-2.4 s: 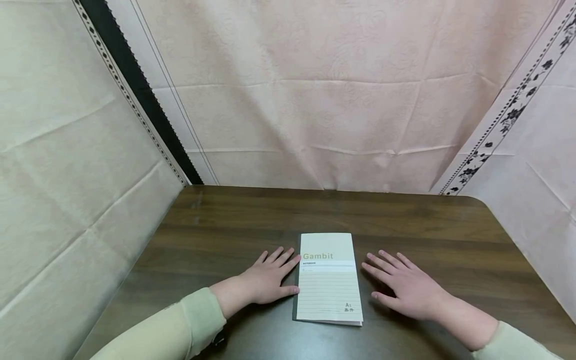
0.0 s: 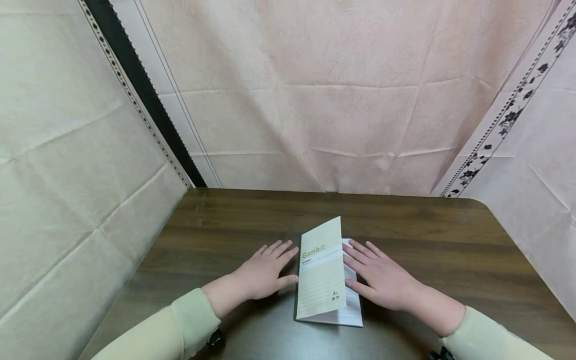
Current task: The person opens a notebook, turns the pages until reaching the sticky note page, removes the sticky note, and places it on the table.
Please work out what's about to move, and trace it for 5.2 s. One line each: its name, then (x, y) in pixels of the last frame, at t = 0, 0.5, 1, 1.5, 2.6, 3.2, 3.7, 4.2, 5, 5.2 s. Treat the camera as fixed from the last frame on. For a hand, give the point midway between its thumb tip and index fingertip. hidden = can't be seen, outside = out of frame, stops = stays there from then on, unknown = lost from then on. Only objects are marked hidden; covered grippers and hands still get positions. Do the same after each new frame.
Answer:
Gambit notebook: (324, 275) (323, 277) (324, 279) (323, 280) (310, 276) (305, 276) stops
left hand: (297, 263) (313, 252) (323, 253) (314, 249) (261, 248) (249, 253) (257, 269) (260, 271) (282, 283) (283, 283)
right hand: (341, 268) (332, 266) (328, 265) (332, 268) (347, 285) unknown

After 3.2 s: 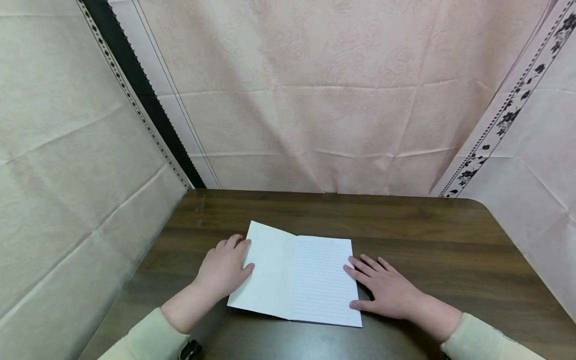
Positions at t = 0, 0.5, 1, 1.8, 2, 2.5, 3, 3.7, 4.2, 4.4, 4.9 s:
left hand: (249, 254) (256, 270) (259, 272) (282, 283) stops

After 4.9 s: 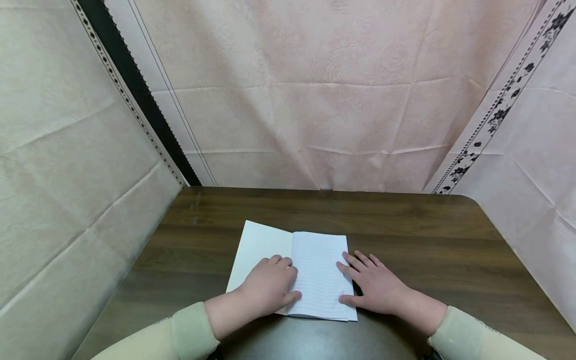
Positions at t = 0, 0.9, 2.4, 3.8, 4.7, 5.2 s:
left hand: (292, 288) (311, 304) (316, 306) (299, 300) (296, 296) (293, 276)

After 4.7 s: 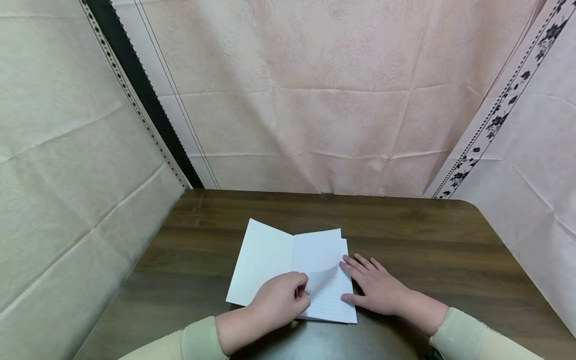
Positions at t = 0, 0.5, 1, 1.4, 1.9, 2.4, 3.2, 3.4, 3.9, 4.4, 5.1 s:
left hand: (297, 296) (295, 277) (262, 274) (246, 278) (240, 282) (230, 289) (230, 305) (229, 305) (242, 290) (277, 281) (290, 284)

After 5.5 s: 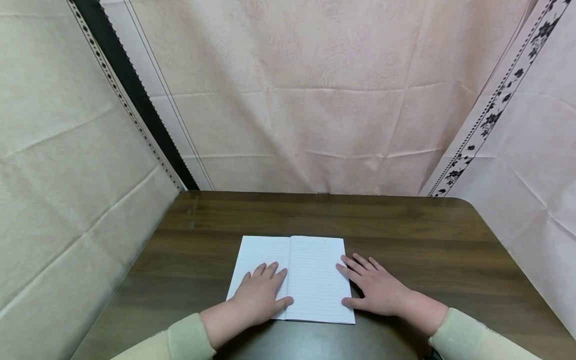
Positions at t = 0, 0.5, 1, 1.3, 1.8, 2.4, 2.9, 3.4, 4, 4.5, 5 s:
Gambit notebook: (298, 278) (298, 278) (298, 277) (298, 277) (300, 266) (300, 265) (300, 266) (301, 262) (302, 261) (299, 277) (297, 278)
left hand: (288, 285) (288, 285) (286, 283) (290, 285) (305, 307) (313, 310) (312, 307) (304, 296) (299, 287) (278, 279) (253, 282)

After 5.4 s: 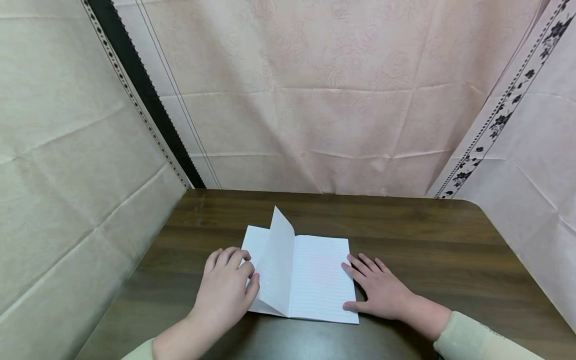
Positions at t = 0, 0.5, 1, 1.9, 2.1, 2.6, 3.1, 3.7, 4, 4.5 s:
left hand: (249, 278) (232, 286) (230, 295) (230, 295) (236, 291) (288, 280) unknown

